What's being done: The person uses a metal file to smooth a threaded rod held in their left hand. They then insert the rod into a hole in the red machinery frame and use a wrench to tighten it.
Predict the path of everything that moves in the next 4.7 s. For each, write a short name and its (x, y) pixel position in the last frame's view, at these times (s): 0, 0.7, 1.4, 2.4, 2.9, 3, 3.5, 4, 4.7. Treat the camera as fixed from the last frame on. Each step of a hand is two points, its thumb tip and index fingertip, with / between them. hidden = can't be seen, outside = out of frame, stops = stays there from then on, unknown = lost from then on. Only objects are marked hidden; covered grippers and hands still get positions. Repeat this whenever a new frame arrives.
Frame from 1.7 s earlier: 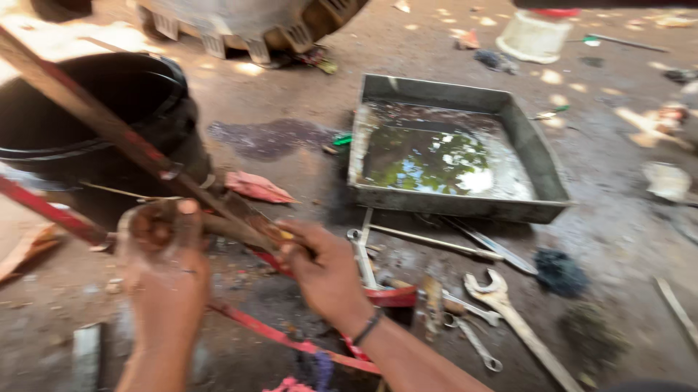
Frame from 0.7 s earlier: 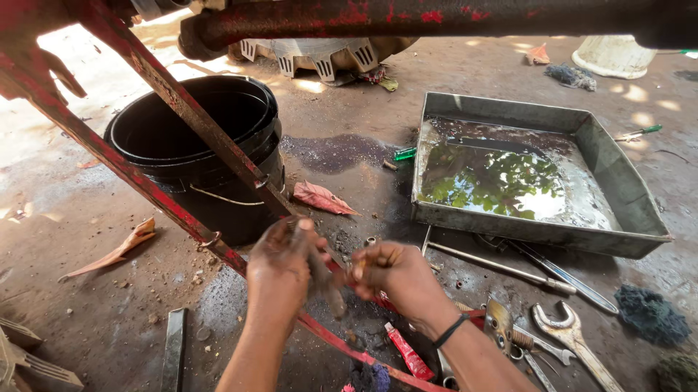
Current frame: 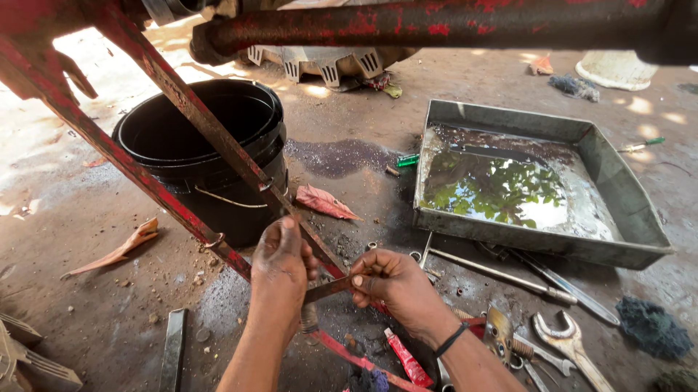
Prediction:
rusty threaded metal rod: (306, 292) (313, 269) (316, 262) (305, 249) (305, 233) (310, 232) (312, 242) (312, 240) (317, 238)
flat metal file: (330, 287) (363, 251) (343, 257) (336, 249) (339, 240) (341, 242) (341, 247) (339, 249) (352, 242)
left hand: (289, 218)/(307, 229) (270, 219)/(302, 236) (277, 227)/(309, 233) (275, 221)/(303, 233) (303, 228)/(306, 230) (303, 228)/(303, 230) (305, 220)/(308, 225) stops
right hand: (355, 279)/(352, 276) (370, 266)/(376, 255) (330, 302)/(335, 269) (351, 272)/(343, 232) (358, 250)/(354, 230) (364, 265)/(359, 243) (362, 270)/(352, 241) (358, 274)/(350, 239) (362, 266)/(356, 233)

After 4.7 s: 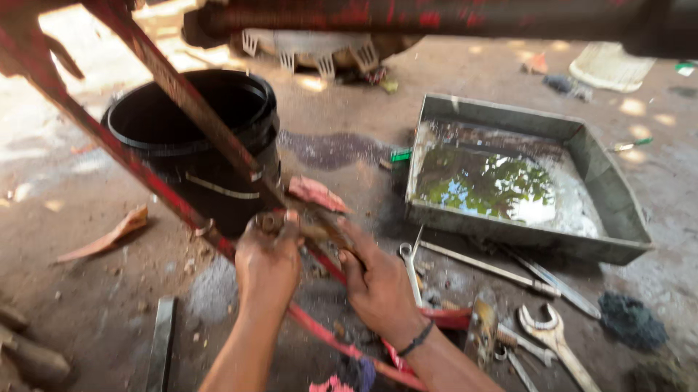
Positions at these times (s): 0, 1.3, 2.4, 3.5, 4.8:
rusty threaded metal rod: (302, 229) (301, 233) (300, 239) (288, 234) (292, 233)
flat metal file: (336, 233) (345, 246) (333, 249) (311, 242) (312, 236)
right hand: (346, 257)/(341, 225) (353, 257)/(348, 235) (348, 274)/(340, 243) (329, 269)/(325, 238) (333, 270)/(327, 242)

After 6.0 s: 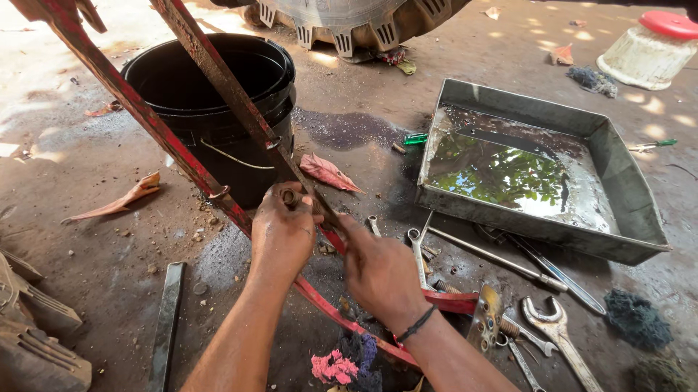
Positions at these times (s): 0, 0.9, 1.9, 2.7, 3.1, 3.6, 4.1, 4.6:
rusty threaded metal rod: (308, 204) (318, 209) (315, 210) (317, 209) (320, 213) (319, 218) (317, 215) (316, 207)
flat metal file: (328, 212) (337, 205) (334, 210) (335, 211) (349, 211) (345, 213) (344, 207) (334, 210)
left hand: (306, 197)/(300, 188) (307, 200)/(306, 189) (315, 193)/(302, 208) (311, 199)/(305, 188) (314, 198)/(300, 202) (313, 196)/(296, 200) (311, 194)/(305, 192) (311, 195)/(304, 190)
right hand: (353, 249)/(346, 216) (355, 240)/(348, 210) (357, 243)/(350, 215) (357, 245)/(347, 216) (366, 242)/(356, 219) (362, 238)/(355, 211) (364, 238)/(357, 211) (361, 244)/(351, 214)

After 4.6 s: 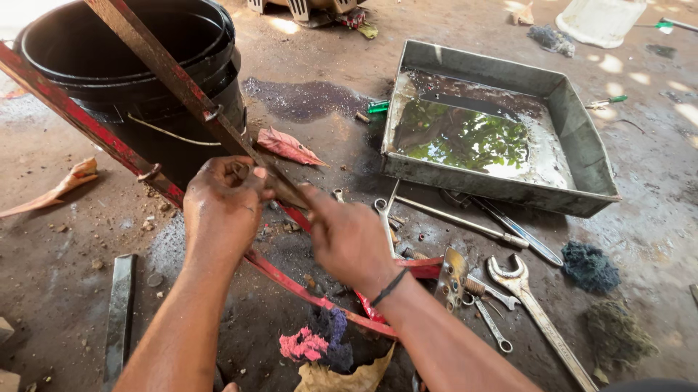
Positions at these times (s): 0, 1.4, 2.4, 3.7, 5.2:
flat metal file: (288, 185) (317, 203) (312, 195) (292, 177) (316, 193)
left hand: (261, 170)/(254, 166) (261, 177)/(248, 171) (258, 172)/(256, 166) (276, 170)/(255, 184) (261, 171)/(250, 166)
right hand: (320, 220)/(307, 188) (331, 220)/(323, 200) (331, 219)/(319, 193) (320, 217)/(309, 184) (330, 216)/(322, 189)

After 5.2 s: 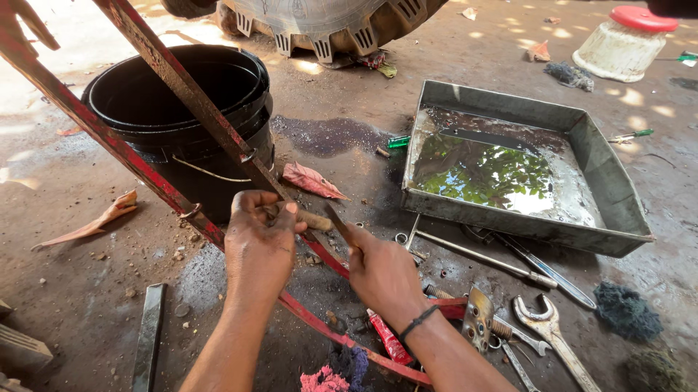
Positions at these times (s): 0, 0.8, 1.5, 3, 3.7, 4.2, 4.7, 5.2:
flat metal file: (340, 226) (318, 217) (326, 208) (336, 234) (330, 215) (333, 226) (337, 228) (340, 226)
right hand: (353, 249)/(346, 223) (342, 249)/(332, 220) (347, 245)/(340, 212) (350, 259)/(341, 231) (345, 246)/(336, 213) (350, 252)/(340, 219) (353, 253)/(343, 226) (354, 258)/(349, 228)

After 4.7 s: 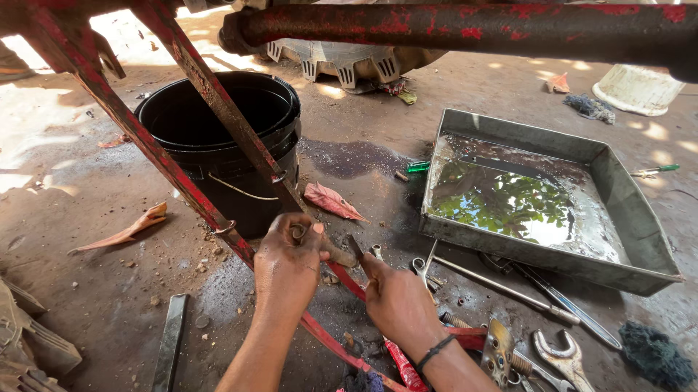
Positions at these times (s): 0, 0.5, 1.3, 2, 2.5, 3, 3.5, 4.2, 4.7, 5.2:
flat metal file: (358, 253) (361, 250) (337, 241) (352, 247) (360, 256) (342, 244) (355, 248) (333, 243) (338, 250) (359, 257)
left hand: (319, 227)/(309, 222) (315, 229)/(307, 233) (328, 225)/(308, 245) (322, 231)/(315, 222) (317, 223)/(306, 239) (320, 230)/(314, 227) (323, 229)/(309, 237) (321, 234)/(313, 232) (323, 226)/(302, 245) (315, 227)/(300, 245)
right hand: (373, 278)/(364, 251) (374, 283)/(369, 253) (357, 285)/(350, 241) (366, 279)/(362, 247) (373, 287)/(369, 259) (361, 285)/(354, 247) (367, 278)/(362, 247) (355, 281)/(350, 244) (355, 286)/(349, 250) (377, 283)/(371, 260)

